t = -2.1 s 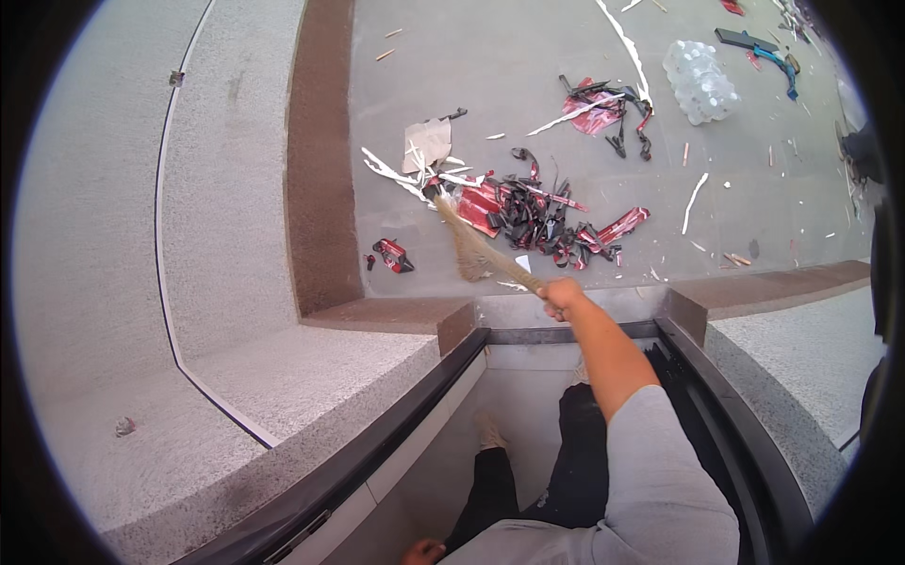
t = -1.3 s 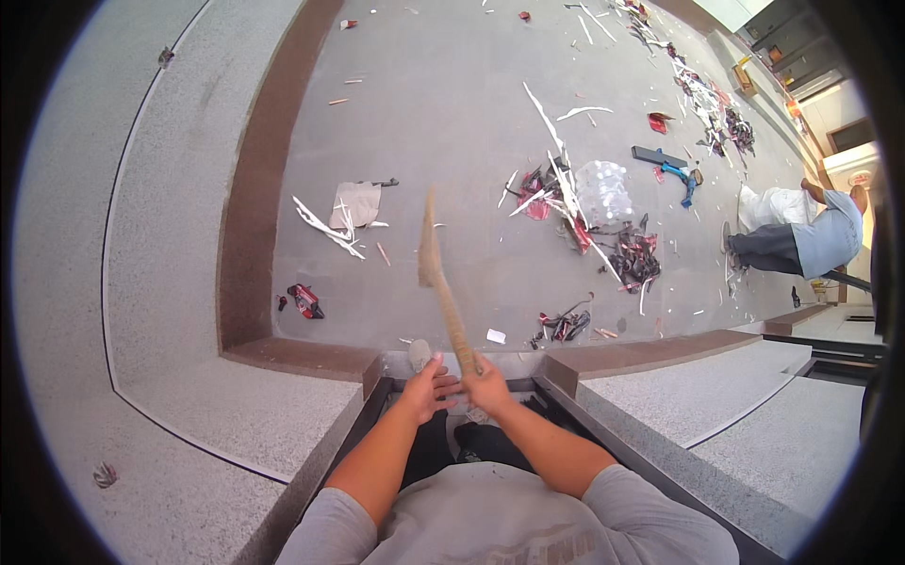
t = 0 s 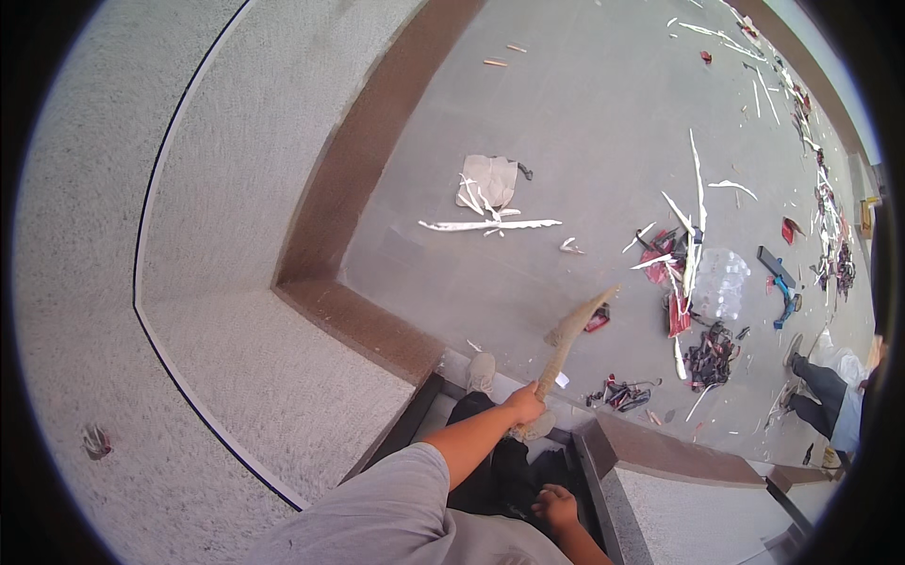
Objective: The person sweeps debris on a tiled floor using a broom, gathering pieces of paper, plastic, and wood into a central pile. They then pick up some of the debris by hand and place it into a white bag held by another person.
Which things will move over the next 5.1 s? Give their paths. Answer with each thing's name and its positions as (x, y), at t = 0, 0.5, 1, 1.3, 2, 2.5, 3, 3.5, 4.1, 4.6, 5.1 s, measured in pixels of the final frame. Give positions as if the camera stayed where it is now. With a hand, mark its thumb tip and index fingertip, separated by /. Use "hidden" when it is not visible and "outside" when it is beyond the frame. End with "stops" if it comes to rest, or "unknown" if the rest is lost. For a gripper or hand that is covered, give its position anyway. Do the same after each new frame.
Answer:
straw broom: (563, 343) (598, 244) (548, 235) (669, 286) (541, 258) (659, 409) (637, 249) (708, 236) (734, 399) (655, 396) (711, 436)
left hand: (544, 404)/(535, 382) (572, 345)/(556, 328) (554, 307)/(531, 290) (637, 323)/(627, 319) (421, 147)/(420, 149) (446, 145)/(444, 149) (481, 134)/(480, 137) (452, 203)/(445, 203) (556, 215)/(548, 214) (568, 221)/(561, 219) (594, 210)/(586, 207)
right hand: (544, 492)/(543, 486) (585, 394)/(577, 389) (625, 409)/(619, 414) (646, 336)/(622, 340) (509, 334)/(521, 329) (606, 448)/(619, 451) (594, 305)/(599, 305) (684, 262)/(678, 261) (720, 435)/(716, 437) (646, 457)/(644, 452) (702, 478)/(699, 481)

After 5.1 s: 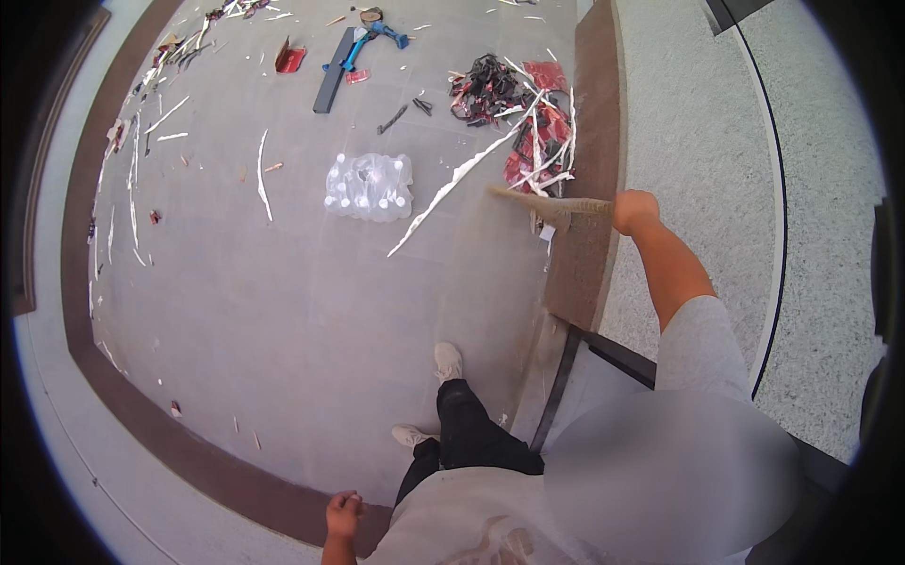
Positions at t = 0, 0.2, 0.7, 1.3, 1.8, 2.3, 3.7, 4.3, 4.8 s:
straw broom: (561, 208) (560, 148) (458, 279) (213, 400) (212, 476) (230, 483) (140, 422) (111, 295) (95, 337)
left hand: (356, 498)/(355, 494) (352, 492)/(353, 488) (334, 494)/(334, 489) (276, 490)/(282, 489) (294, 518)/(298, 516) (319, 521)/(322, 517) (184, 481)/(189, 481) (168, 475)/(171, 475) (119, 429)/(124, 429)
right hand: (623, 215)/(626, 212) (619, 207)/(624, 202) (495, 367)/(500, 371) (270, 412)/(273, 406) (192, 440)/(191, 429) (210, 457)/(216, 455) (135, 402)/(138, 396) (109, 301)/(113, 294) (90, 327)/(93, 319)

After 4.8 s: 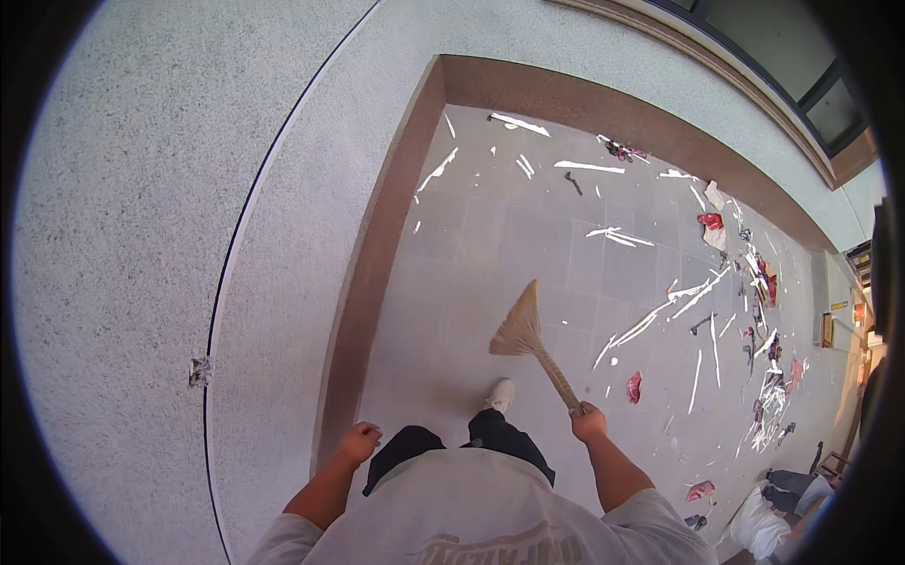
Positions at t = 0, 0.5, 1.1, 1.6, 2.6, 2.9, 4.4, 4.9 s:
straw broom: (537, 347) (426, 221) (429, 165) (591, 195) (515, 96) (605, 137) (598, 137) (656, 208)
left hand: (381, 431)/(380, 432) (363, 394)/(363, 393) (362, 313)/(364, 318) (388, 311)/(389, 315) (393, 170)/(393, 176) (408, 141)/(409, 145) (536, 114)/(531, 118) (399, 146)/(396, 150)
right hand: (574, 410)/(581, 408) (473, 255)/(480, 256) (466, 191)/(475, 196) (616, 221)/(622, 231) (545, 111)/(549, 119) (619, 156)/(620, 167) (613, 173)/(612, 180) (653, 231)/(653, 241)

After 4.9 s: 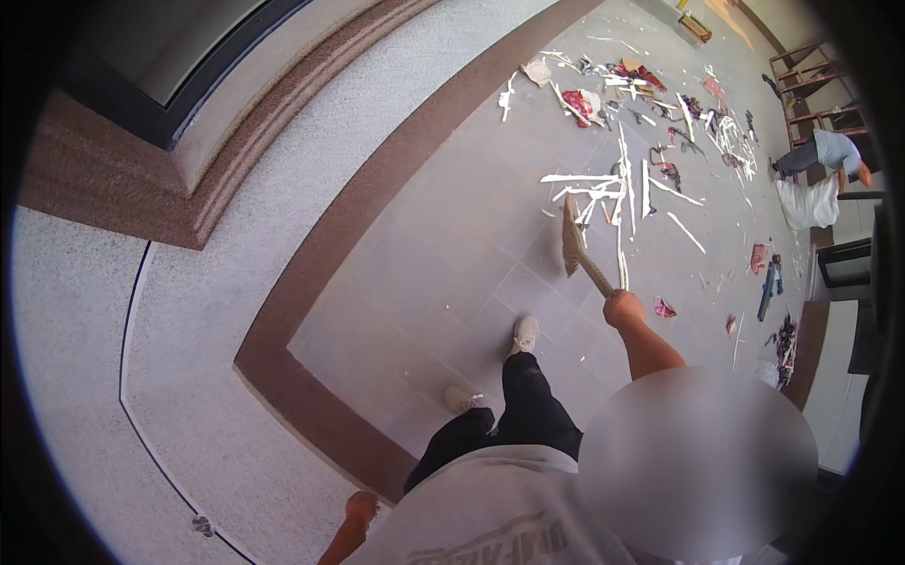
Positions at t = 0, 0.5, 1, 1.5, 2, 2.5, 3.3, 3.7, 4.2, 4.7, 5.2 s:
straw broom: (581, 257) (509, 357) (616, 319) (531, 447) (705, 347) (638, 449) (688, 342) (688, 220) (714, 154) (655, 256) (668, 101)
left hand: (377, 498)/(378, 497) (421, 491)/(420, 488) (502, 526)/(496, 523) (473, 557)/(469, 554) (478, 511)/(475, 509) (587, 419)/(578, 414) (553, 231)/(546, 235) (583, 230)/(573, 234) (590, 198)/(582, 202) (540, 128)/(534, 133) (519, 120)/(515, 126)
right hand: (611, 299)/(615, 299) (564, 384)/(566, 381) (654, 370)/(655, 363) (585, 452)/(584, 448) (693, 416)/(695, 416) (640, 437)/(639, 439) (672, 345)/(670, 347) (675, 210)/(678, 213) (707, 193)/(706, 196) (649, 256)/(651, 257) (669, 121)/(669, 122)

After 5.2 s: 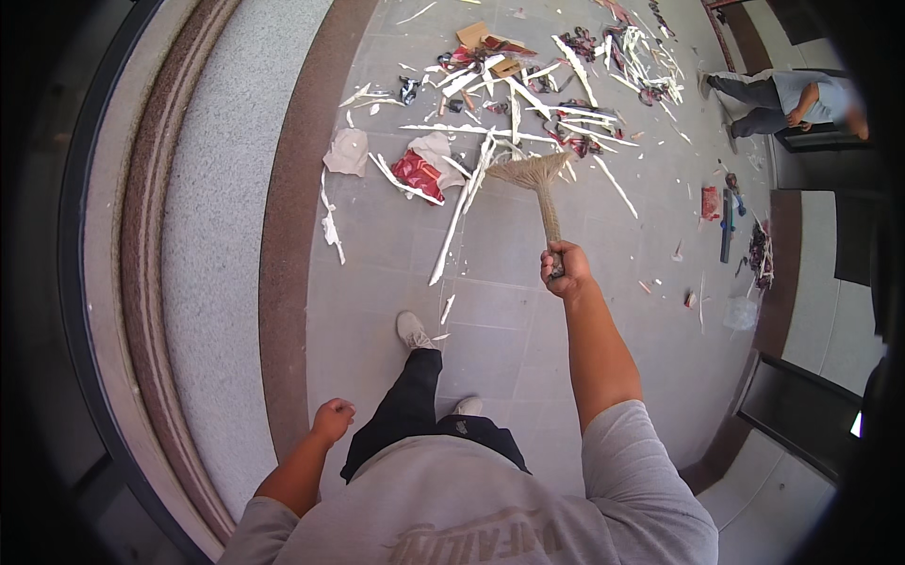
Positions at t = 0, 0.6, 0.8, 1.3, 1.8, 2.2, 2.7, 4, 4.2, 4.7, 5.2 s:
straw broom: (544, 195) (405, 348) (413, 373) (525, 211) (523, 208) (365, 328) (375, 221) (423, 76) (485, 48) (422, 75) (546, 44)
left hand: (352, 407)/(353, 407) (377, 439)/(380, 437) (410, 482)/(412, 480) (443, 442)/(441, 438) (534, 323)/(531, 329) (401, 323)/(401, 327) (432, 199)/(430, 201) (468, 98)/(449, 102) (521, 69)/(511, 72) (470, 108)/(439, 110) (580, 64)/(575, 68)
right hand: (550, 247)/(550, 252) (468, 378)/(468, 378) (473, 390)/(475, 389) (594, 235)/(586, 225) (571, 289)/(565, 277) (624, 270)/(616, 266) (655, 251)/(650, 253) (635, 204)/(631, 213) (642, 189)/(638, 197) (626, 183)/(623, 192) (684, 175)/(678, 183)

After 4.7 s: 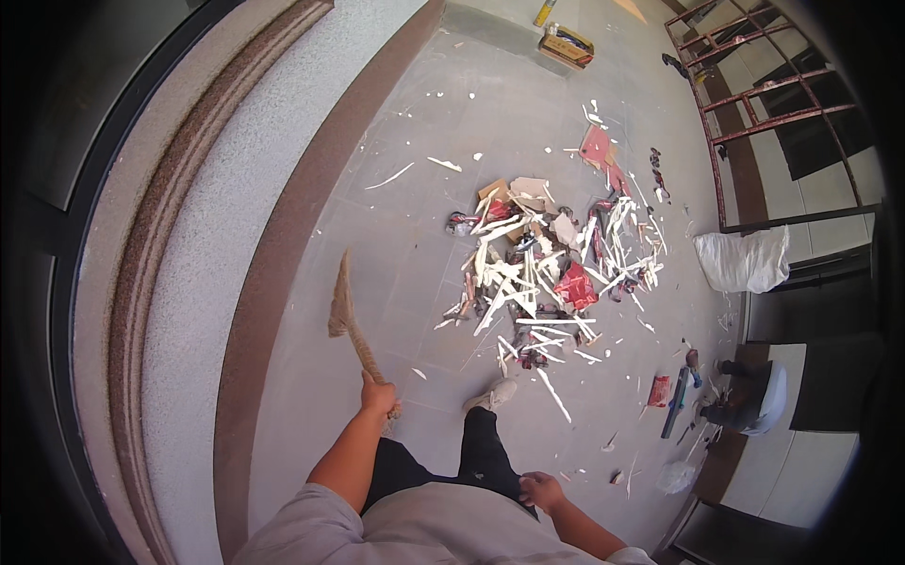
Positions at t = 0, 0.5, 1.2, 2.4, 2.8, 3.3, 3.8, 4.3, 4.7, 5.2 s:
straw broom: (353, 331) (504, 276) (649, 274) (617, 279) (509, 347) (566, 266) (489, 201) (395, 156) (545, 170) (429, 79)
left hand: (391, 387)/(366, 371) (535, 303)/(531, 303) (627, 358)/(625, 332) (452, 229)/(445, 233) (395, 227)/(387, 230) (419, 223)/(410, 228) (427, 234)/(416, 239) (343, 243)/(335, 250) (347, 195)/(342, 204) (355, 217)/(353, 227)
right hand: (522, 479)/(520, 479) (604, 442)/(597, 446) (625, 369)/(609, 366) (591, 303)/(588, 303) (467, 348)/(464, 352) (545, 276)/(542, 275) (496, 260)/(487, 257) (415, 187)/(409, 189) (570, 201)/(566, 207) (452, 98)/(447, 103)

